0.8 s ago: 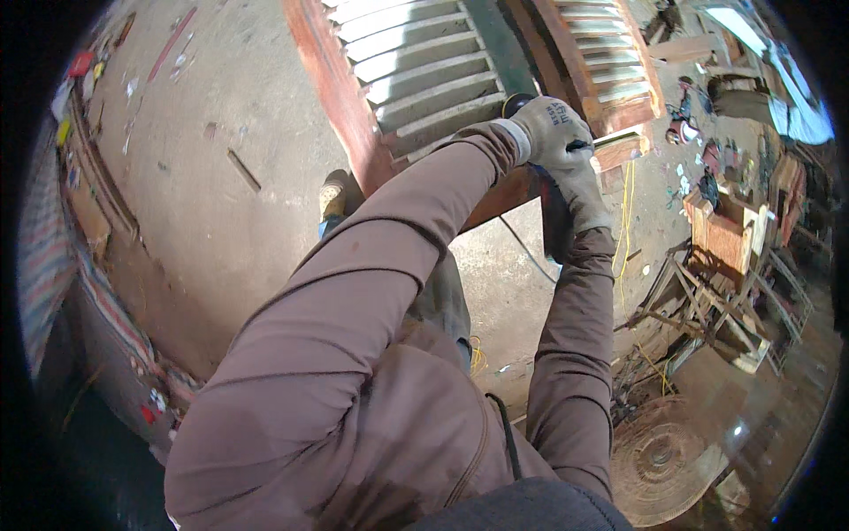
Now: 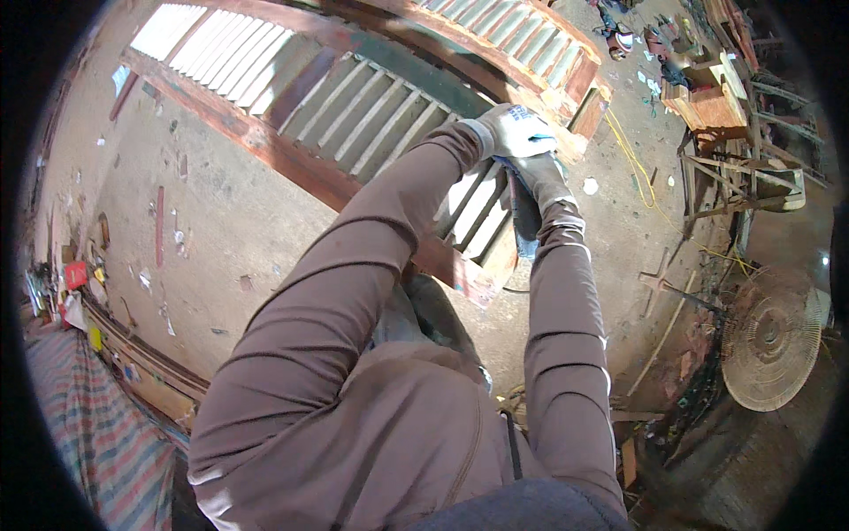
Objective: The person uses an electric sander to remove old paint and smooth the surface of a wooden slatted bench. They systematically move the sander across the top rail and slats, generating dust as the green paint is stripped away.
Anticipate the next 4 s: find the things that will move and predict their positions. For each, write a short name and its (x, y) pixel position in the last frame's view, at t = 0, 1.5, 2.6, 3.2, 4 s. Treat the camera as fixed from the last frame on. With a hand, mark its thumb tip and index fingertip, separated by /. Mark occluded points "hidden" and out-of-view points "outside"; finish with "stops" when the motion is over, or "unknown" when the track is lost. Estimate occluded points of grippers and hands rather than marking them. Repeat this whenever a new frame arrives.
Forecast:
corded electric disc sander: (520, 194) (535, 252) (522, 231) (517, 242) (428, 282)
left hand: (545, 150)/(546, 145) (587, 233)/(572, 228) (574, 200)/(557, 196) (578, 215)/(560, 211) (472, 286)/(478, 283)
right hand: (499, 147)/(518, 142) (535, 224)/(554, 238) (519, 194)/(542, 201) (523, 210)/(542, 219) (449, 251)/(490, 251)

